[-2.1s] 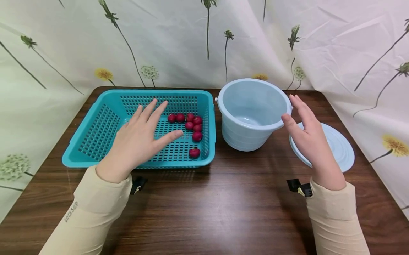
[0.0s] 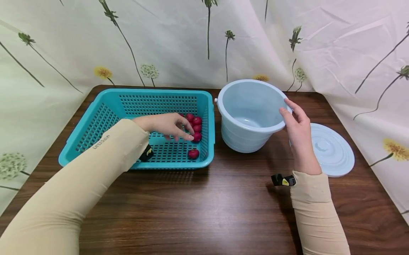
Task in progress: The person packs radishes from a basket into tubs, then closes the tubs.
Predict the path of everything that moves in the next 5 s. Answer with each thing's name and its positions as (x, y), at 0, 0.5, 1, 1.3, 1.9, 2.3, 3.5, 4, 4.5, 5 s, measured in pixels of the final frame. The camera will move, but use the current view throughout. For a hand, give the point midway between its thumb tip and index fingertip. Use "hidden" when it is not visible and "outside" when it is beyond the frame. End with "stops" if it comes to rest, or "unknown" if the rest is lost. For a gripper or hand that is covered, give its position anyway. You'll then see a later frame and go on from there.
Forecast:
red radish: (194, 154) (194, 154) (197, 153) (195, 154) (195, 149) (196, 139) (232, 102) (239, 99) stops
left hand: (184, 137) (186, 145) (188, 151) (188, 152) (187, 150) (188, 141) (224, 102) (233, 98) stops

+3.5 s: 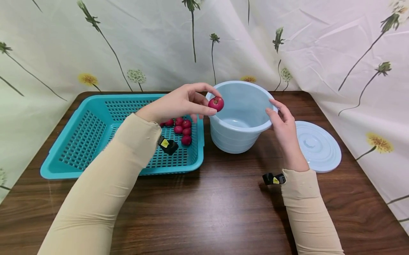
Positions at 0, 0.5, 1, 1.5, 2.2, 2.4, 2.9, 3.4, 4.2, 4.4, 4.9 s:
red radish: (216, 104) (224, 100) (227, 101) (225, 101) (227, 104) (227, 109) (227, 121) stops
left hand: (210, 104) (219, 100) (221, 101) (220, 102) (220, 103) (220, 103) (219, 102) (192, 102) (181, 126) (180, 130) (179, 137)

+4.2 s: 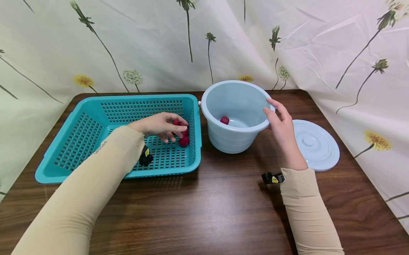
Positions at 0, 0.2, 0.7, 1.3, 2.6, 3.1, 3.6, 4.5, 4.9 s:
red radish: (184, 141) (184, 141) (184, 141) (184, 142) (186, 118) (200, 112) (215, 107) (232, 101) (233, 95)
left hand: (179, 126) (178, 131) (177, 138) (178, 141) (182, 117) (195, 111) (210, 107) (226, 100) (228, 95)

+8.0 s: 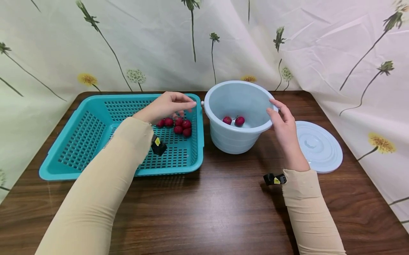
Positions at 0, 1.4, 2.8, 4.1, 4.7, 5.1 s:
red radish: (160, 123) (159, 123) (168, 122) (192, 111) (202, 116) (202, 119)
left hand: (187, 104) (152, 119) (159, 122) (186, 111) (196, 115) (196, 119)

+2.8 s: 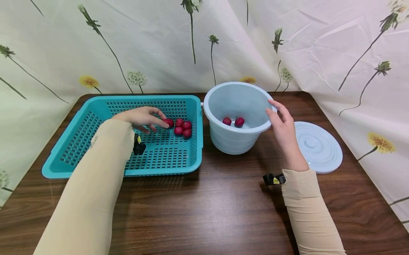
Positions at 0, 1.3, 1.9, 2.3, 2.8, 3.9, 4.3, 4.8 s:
red radish: (168, 123) (192, 112) (201, 117) (201, 120) (202, 124) (204, 125) (204, 126) (203, 129)
left hand: (160, 123) (186, 112) (195, 116) (195, 120) (196, 124) (197, 125) (197, 126) (198, 130)

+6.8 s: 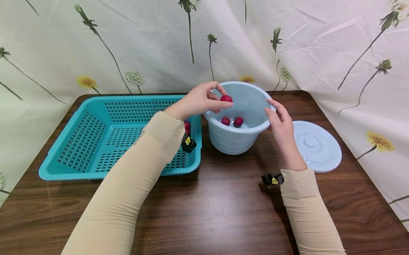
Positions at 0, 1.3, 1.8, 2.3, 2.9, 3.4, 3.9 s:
red radish: (226, 101) hidden (240, 128) stops
left hand: (220, 100) (217, 96) (196, 97) (171, 103) (166, 115) (164, 120) (161, 130)

